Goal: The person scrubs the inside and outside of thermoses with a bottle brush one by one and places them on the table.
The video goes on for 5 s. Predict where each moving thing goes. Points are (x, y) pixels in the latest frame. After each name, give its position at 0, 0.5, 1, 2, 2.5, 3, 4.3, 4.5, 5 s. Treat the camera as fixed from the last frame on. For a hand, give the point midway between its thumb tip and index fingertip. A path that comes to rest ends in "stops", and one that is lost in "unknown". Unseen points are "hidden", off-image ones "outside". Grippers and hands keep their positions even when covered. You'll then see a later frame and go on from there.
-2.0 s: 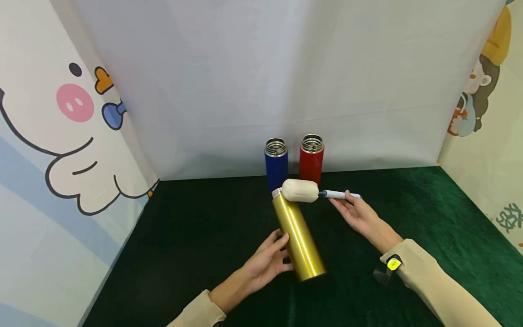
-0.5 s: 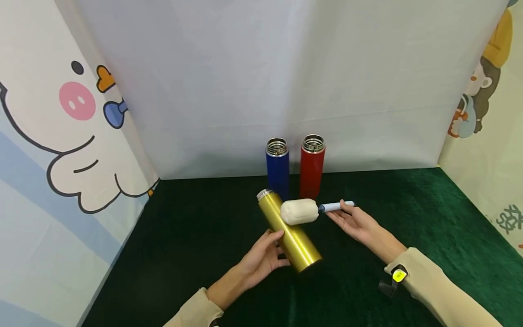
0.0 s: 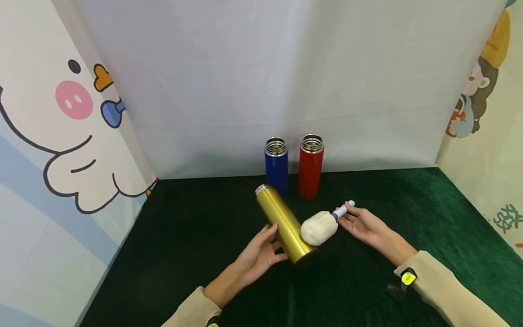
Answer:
gold thermos: (286, 225) (295, 238) (286, 222) (291, 228) (285, 225) (301, 237) (297, 235) (292, 232) (288, 230)
sponge bottle brush with light blue handle: (334, 216) (318, 195) (337, 225) (317, 200) (341, 214) (315, 189) (319, 195) (325, 209) (343, 225)
left hand: (274, 217) (283, 223) (276, 215) (281, 222) (278, 216) (287, 226) (282, 224) (280, 220) (277, 218)
right hand: (336, 200) (332, 191) (340, 201) (333, 190) (344, 192) (331, 184) (334, 192) (336, 199) (344, 206)

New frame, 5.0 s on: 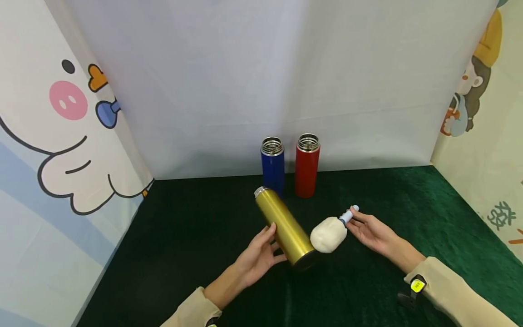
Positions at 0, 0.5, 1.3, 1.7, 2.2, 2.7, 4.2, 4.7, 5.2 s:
gold thermos: (285, 229) (294, 235) (282, 227) (290, 234) (282, 227) (276, 224) (285, 231) (292, 237) (277, 225)
sponge bottle brush with light blue handle: (340, 223) (312, 193) (340, 223) (316, 197) (324, 211) (337, 221) (326, 213) (314, 195) (336, 227)
right hand: (341, 204) (329, 191) (344, 206) (332, 190) (336, 197) (340, 202) (334, 196) (330, 190) (336, 203)

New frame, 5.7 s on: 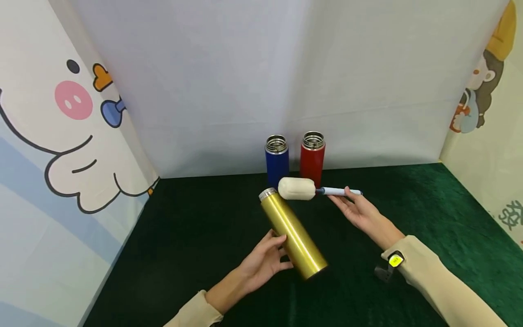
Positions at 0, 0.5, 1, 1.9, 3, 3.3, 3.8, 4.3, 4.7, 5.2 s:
gold thermos: (293, 234) (284, 225) (285, 228) (276, 225) (265, 212) (262, 214) (263, 213) (265, 215) (262, 215) (245, 205)
sponge bottle brush with light blue handle: (320, 191) (333, 210) (330, 209) (336, 215) (327, 230) (339, 222) (326, 232) (334, 232) (332, 233) (347, 230)
left hand: (281, 224) (273, 215) (275, 217) (267, 215) (257, 207) (253, 209) (255, 208) (255, 210) (254, 209) (240, 201)
right hand: (337, 187) (345, 195) (341, 190) (348, 197) (343, 194) (352, 193) (343, 199) (350, 202) (347, 204) (362, 204)

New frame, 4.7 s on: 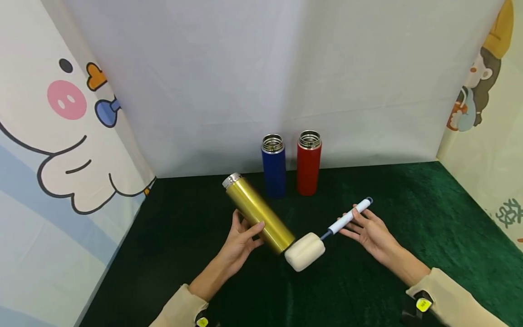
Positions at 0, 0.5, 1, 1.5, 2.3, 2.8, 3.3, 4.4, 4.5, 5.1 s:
gold thermos: (259, 214) (242, 204) (224, 184) (223, 175) stops
blue thermos: (275, 165) (275, 165) (275, 165) (275, 165) (275, 165) (275, 165) (275, 165) (274, 168) (275, 173) (286, 216)
sponge bottle brush with light blue handle: (329, 233) (344, 229) (352, 229) (356, 230) (357, 231) (359, 232) (358, 232) (363, 227) (365, 227) (370, 192)
left hand: (251, 209) (237, 200) (223, 184) (221, 176) (224, 176) (222, 185) (229, 200) (270, 164) (270, 168) (280, 207)
right hand: (344, 203) (359, 203) (366, 203) (371, 204) (373, 205) (375, 206) (373, 208) (379, 206) (380, 206) (388, 177)

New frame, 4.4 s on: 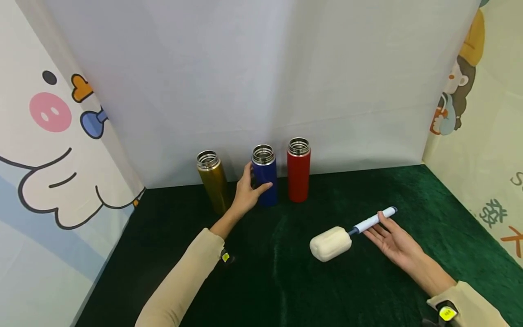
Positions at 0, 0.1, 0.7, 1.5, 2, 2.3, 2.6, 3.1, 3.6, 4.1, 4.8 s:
blue thermos: (265, 175) (265, 180) (277, 222) (281, 230) (281, 230) (280, 229) (281, 230) (283, 229) (285, 225) stops
sponge bottle brush with light blue handle: (355, 231) (356, 231) (360, 196) (319, 150) (280, 168) (276, 201) (279, 204) (291, 204) (307, 191) (295, 206) (313, 194)
left hand: (260, 171) (261, 175) (271, 214) (276, 218) (276, 219) (276, 220) (275, 219) (280, 226) stops
right hand: (369, 210) (370, 209) (376, 181) (330, 110) (273, 142) (270, 184) (271, 198) (286, 184) (313, 161) (292, 189) (318, 166)

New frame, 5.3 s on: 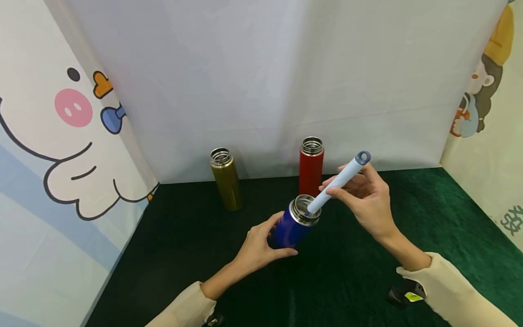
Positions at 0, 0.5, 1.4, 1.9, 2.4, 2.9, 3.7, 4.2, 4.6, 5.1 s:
blue thermos: (295, 223) (296, 224) (292, 222) (288, 222) (272, 220) (283, 225) (282, 225) (287, 236) (289, 231) (280, 220)
sponge bottle brush with light blue handle: (318, 203) (311, 209) (365, 183) (368, 179) (409, 172) (376, 194) (372, 201) (346, 185) (334, 201) (344, 235)
left hand: (287, 226) (288, 227) (280, 224) (276, 224) (263, 223) (270, 227) (269, 226) (281, 227) (279, 222) (269, 212)
right hand: (325, 179) (313, 191) (384, 160) (388, 156) (421, 157) (396, 174) (391, 179) (368, 176) (352, 191) (354, 206)

